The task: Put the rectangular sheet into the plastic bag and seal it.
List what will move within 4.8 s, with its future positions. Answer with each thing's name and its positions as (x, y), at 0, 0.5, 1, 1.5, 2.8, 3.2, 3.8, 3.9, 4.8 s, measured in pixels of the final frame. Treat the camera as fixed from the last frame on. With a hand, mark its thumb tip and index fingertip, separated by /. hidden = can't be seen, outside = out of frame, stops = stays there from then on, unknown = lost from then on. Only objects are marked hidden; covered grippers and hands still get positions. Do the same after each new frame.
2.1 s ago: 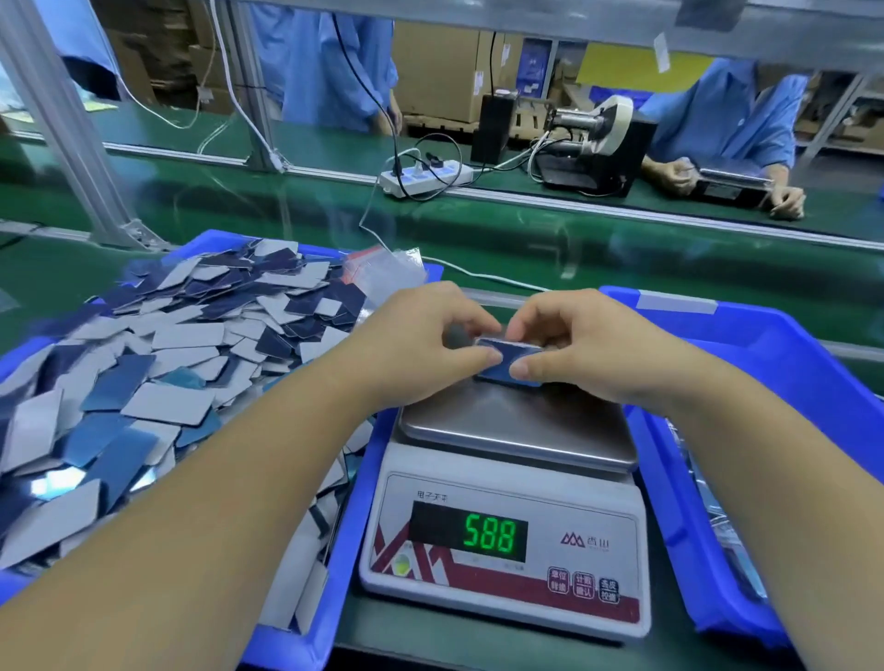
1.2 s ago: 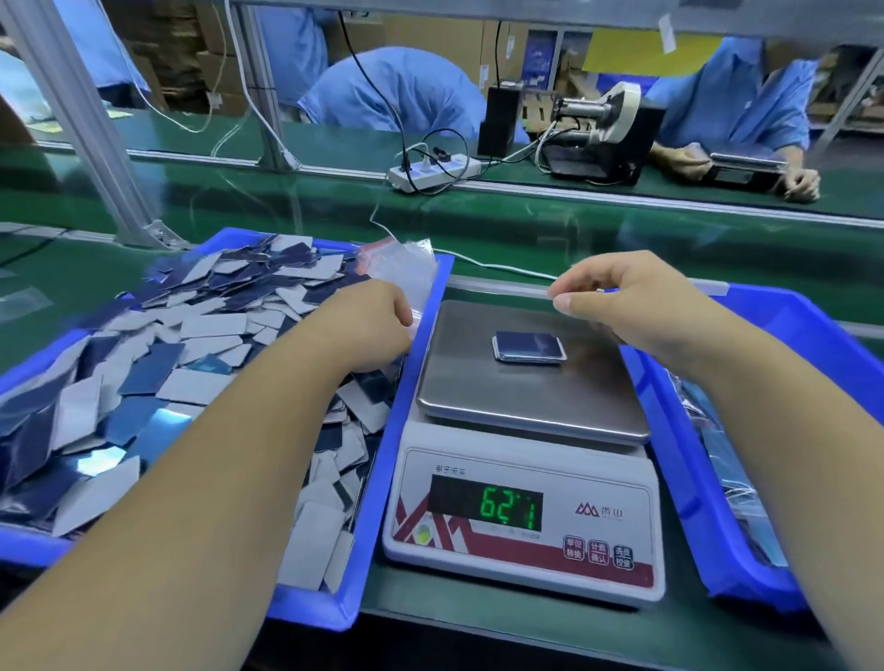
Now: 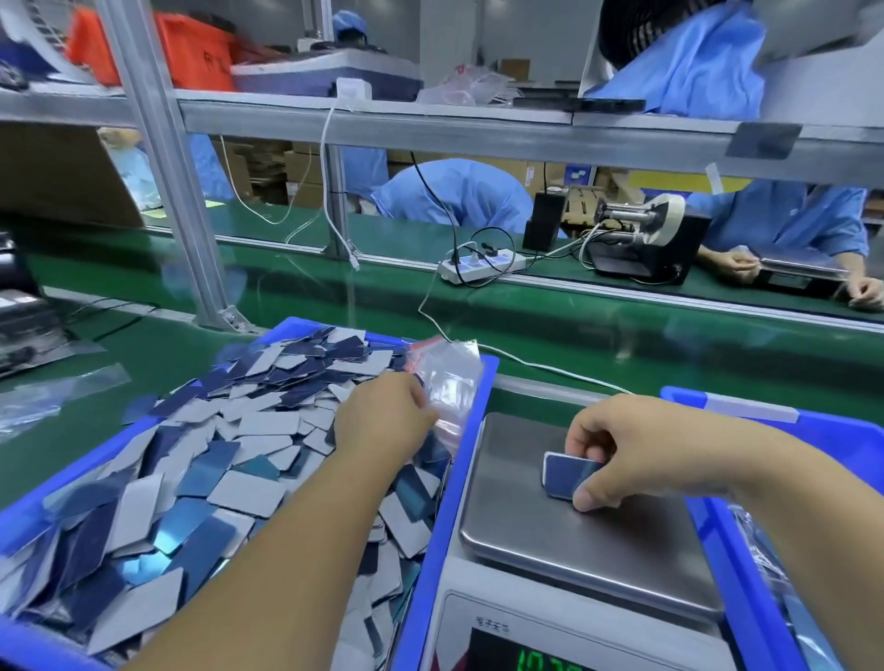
stack of blue rectangular sheets: (573, 477) (567, 428) (568, 388) (561, 387) (549, 445) (539, 426) (537, 433) (537, 430) (552, 400)
small clear zip bag: (445, 387) (471, 366) (526, 382) (514, 382) (474, 367) (475, 362) (475, 362) (481, 363) (483, 354)
left hand: (425, 405)/(419, 412) (462, 360)/(471, 368) (524, 391)/(543, 396) (543, 432)/(541, 427) (488, 374)/(485, 401) (498, 394)/(511, 386) (504, 375)/(500, 392) (506, 366)/(490, 392) (521, 375)/(530, 374)
right hand: (571, 505)/(577, 474) (555, 463)/(566, 437) (542, 416)/(565, 395) (538, 418)/(559, 394) (549, 455)/(537, 447) (540, 438)/(519, 417) (537, 448)/(520, 427) (540, 445)/(522, 426) (547, 408)/(531, 383)

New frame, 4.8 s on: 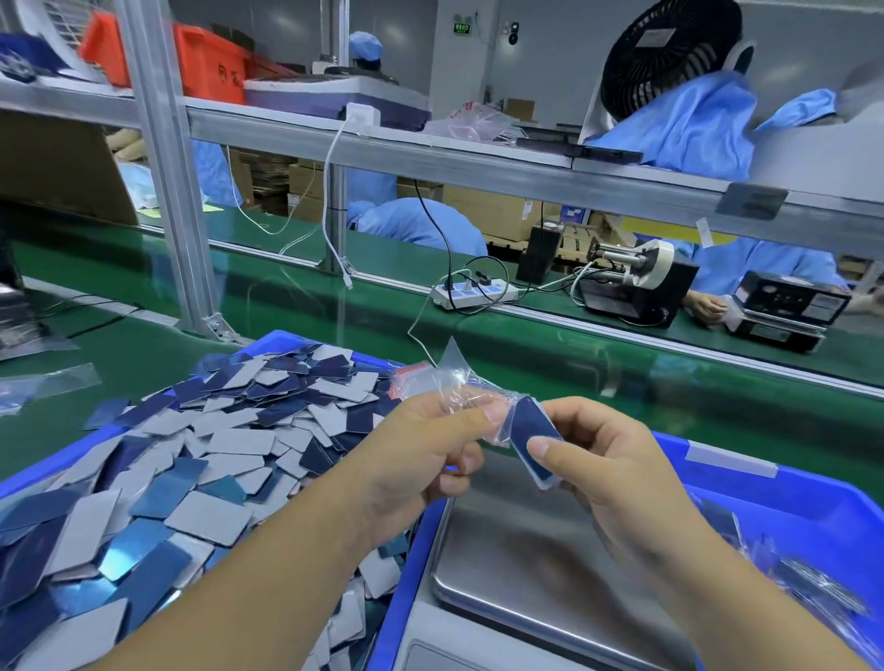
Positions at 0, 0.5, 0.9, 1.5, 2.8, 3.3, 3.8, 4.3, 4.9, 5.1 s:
stack of blue rectangular sheets: (536, 441) (526, 450) (523, 449) (499, 420) (508, 422) (508, 419) (537, 411) (540, 406) (506, 417) (514, 417)
small clear zip bag: (470, 389) (473, 393) (485, 413) (466, 390) (491, 403) (493, 402) (519, 398) (523, 394) (495, 400) (499, 396)
left hand: (506, 414)/(515, 413) (501, 418)/(512, 416) (519, 442)/(523, 438) (501, 413)/(488, 414) (513, 410)/(511, 417) (518, 412)/(533, 418) (470, 378)/(491, 377) (485, 367)/(491, 377) (524, 433)/(522, 415) (521, 420)/(525, 407)
right hand: (530, 450)/(516, 423) (526, 459)/(523, 430) (517, 460)/(530, 411) (523, 447)/(534, 427) (534, 443)/(534, 424) (524, 445)/(521, 424) (545, 426)/(561, 417) (557, 422)/(569, 417) (523, 440)/(530, 405) (530, 437)/(527, 409)

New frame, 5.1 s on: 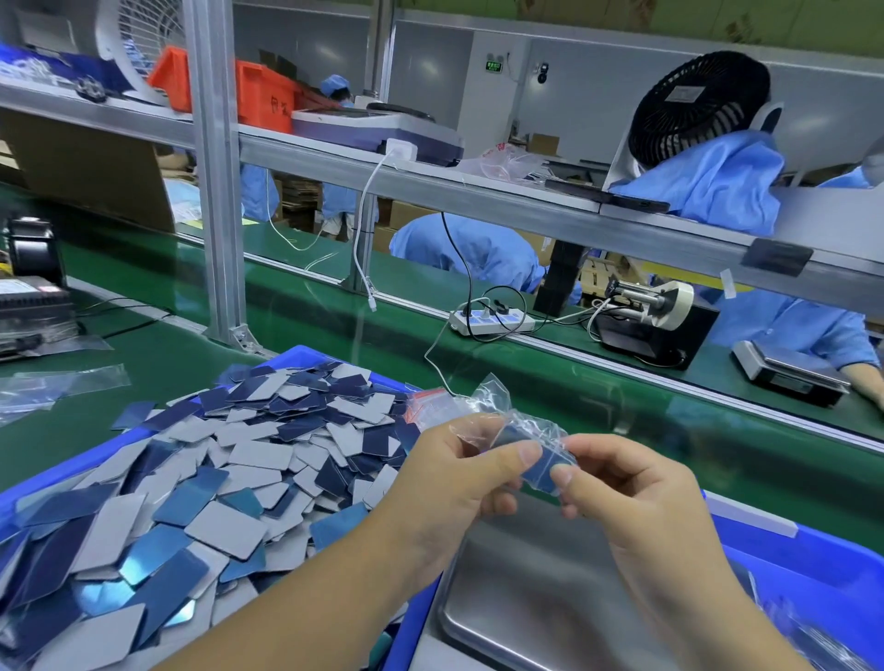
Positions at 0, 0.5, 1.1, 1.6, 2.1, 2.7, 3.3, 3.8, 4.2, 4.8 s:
stack of blue rectangular sheets: (533, 455) (524, 454) (505, 445) (526, 481) (540, 528) (531, 508) (534, 517) (533, 531) (535, 540) (535, 533)
small clear zip bag: (519, 433) (521, 434) (509, 433) (528, 477) (543, 514) (533, 495) (536, 502) (533, 514) (534, 525) (536, 518)
left hand: (540, 459)/(545, 446) (552, 469)/(552, 461) (546, 466)/(545, 459) (554, 501)/(548, 462) (559, 504)/(562, 487) (529, 463)/(529, 464) (526, 467)/(515, 466) (525, 471)/(519, 470) (540, 484)/(538, 483) (543, 478)/(546, 481)
right hand: (547, 476)/(547, 449) (546, 477)/(545, 447) (550, 484)/(544, 447) (564, 481)/(561, 482) (572, 465)/(568, 446) (563, 472)/(568, 470) (569, 480)/(583, 462) (553, 481)/(560, 456) (541, 491)/(561, 461) (553, 490)/(575, 461)

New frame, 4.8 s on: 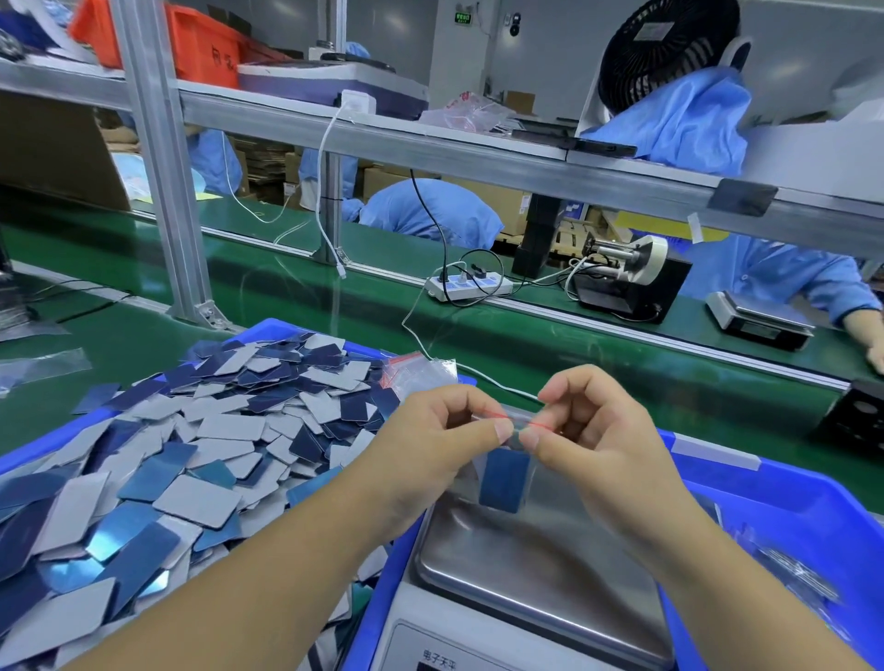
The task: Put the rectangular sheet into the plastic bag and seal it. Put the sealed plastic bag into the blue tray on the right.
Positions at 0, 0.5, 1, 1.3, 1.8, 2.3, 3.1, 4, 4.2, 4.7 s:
stack of blue rectangular sheets: (504, 479) (509, 471) (546, 531) (546, 531) (546, 531) (544, 529) (567, 506) hidden hidden hidden
small clear zip bag: (506, 465) (509, 455) (540, 523) (540, 523) (540, 523) (539, 522) (564, 499) hidden hidden hidden
left hand: (511, 427)/(514, 429) (505, 427)/(493, 425) (509, 432)/(510, 438) (480, 406)/(486, 414) (466, 399)/(472, 413) (467, 402)/(468, 417) (475, 422)/(480, 439) (437, 337)/(439, 359) (366, 385)/(355, 410) (326, 362)/(328, 385)
right hand: (521, 437)/(541, 407) (532, 431)/(547, 409) (530, 471)/(537, 473) (530, 451)/(541, 461) (524, 455)/(540, 463) (503, 525)/(529, 480) (544, 483)/(542, 478) (489, 508)/(503, 505) (405, 506)/(406, 508) (175, 576)/(281, 551)

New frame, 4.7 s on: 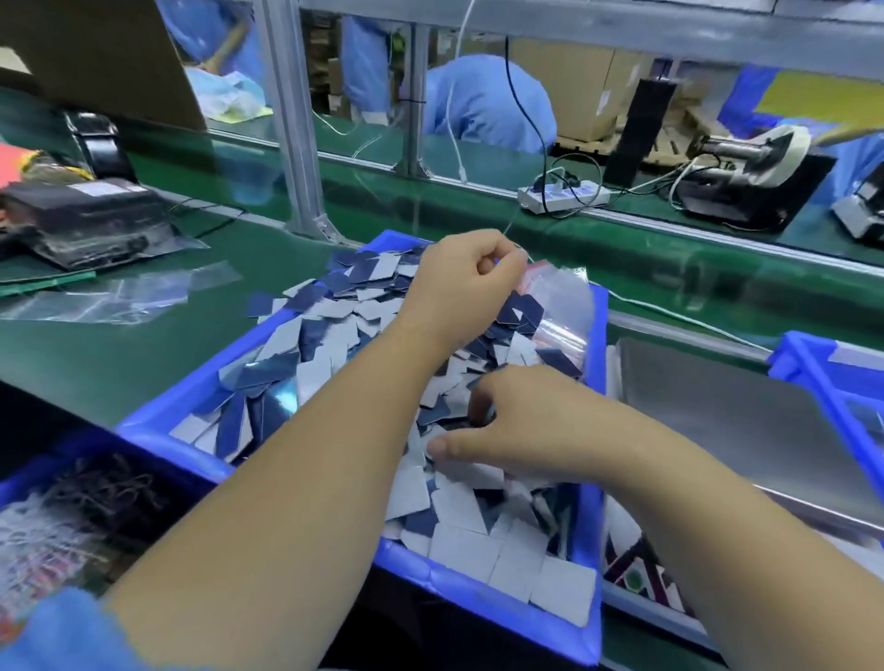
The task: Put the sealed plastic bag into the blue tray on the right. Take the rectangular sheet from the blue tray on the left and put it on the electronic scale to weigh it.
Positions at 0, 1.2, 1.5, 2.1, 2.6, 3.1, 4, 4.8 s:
bunch of grey and blue rectangular sheets: (470, 463) (464, 411) (517, 371) (565, 307) (569, 313) (681, 318) (738, 412) (747, 414)
left hand: (513, 258)/(516, 282) (487, 221)/(491, 246) (484, 217)/(491, 243) (547, 295)/(548, 238) (515, 286)/(530, 224) (530, 311)/(549, 279) (708, 364)/(705, 342) (672, 330)/(687, 341)
right hand: (424, 442)/(485, 430) (460, 414)/(462, 391) (532, 374)/(527, 348) (578, 304)/(582, 279) (599, 321)/(603, 304) (689, 324)/(686, 309) (739, 354)/(729, 367) (766, 385)/(777, 389)

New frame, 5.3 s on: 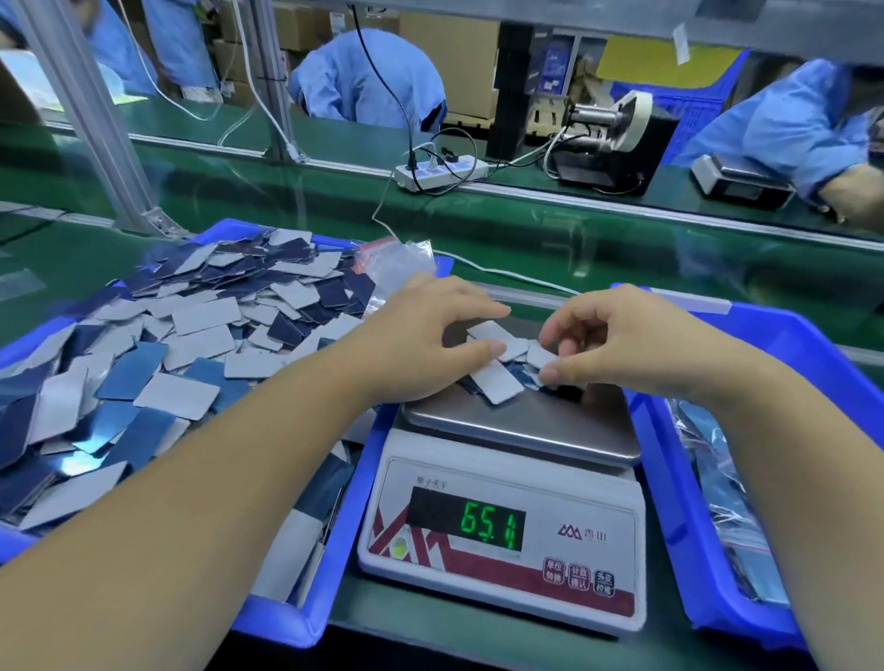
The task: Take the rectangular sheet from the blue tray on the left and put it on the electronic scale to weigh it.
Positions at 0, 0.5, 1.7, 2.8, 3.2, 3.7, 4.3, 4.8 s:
bunch of grey and blue rectangular sheets: (506, 364) (506, 364) (506, 364) (512, 314) (513, 316) (507, 327) (504, 322) (498, 337)
single grey rectangular sheet: (547, 360) (558, 291) hidden hidden hidden hidden hidden hidden
left hand: (497, 341)/(510, 308) (505, 321)/(516, 261) (379, 289)/(413, 276) (501, 346)/(506, 307) (493, 325)/(507, 306) (490, 335)/(508, 311) stops
right hand: (534, 374)/(543, 351) (555, 307)/(545, 290) (535, 336)/(553, 335) (522, 356)/(527, 324) (521, 346)/(522, 337) (525, 349)/(519, 338) (528, 318)/(506, 302) (537, 334)/(539, 360)

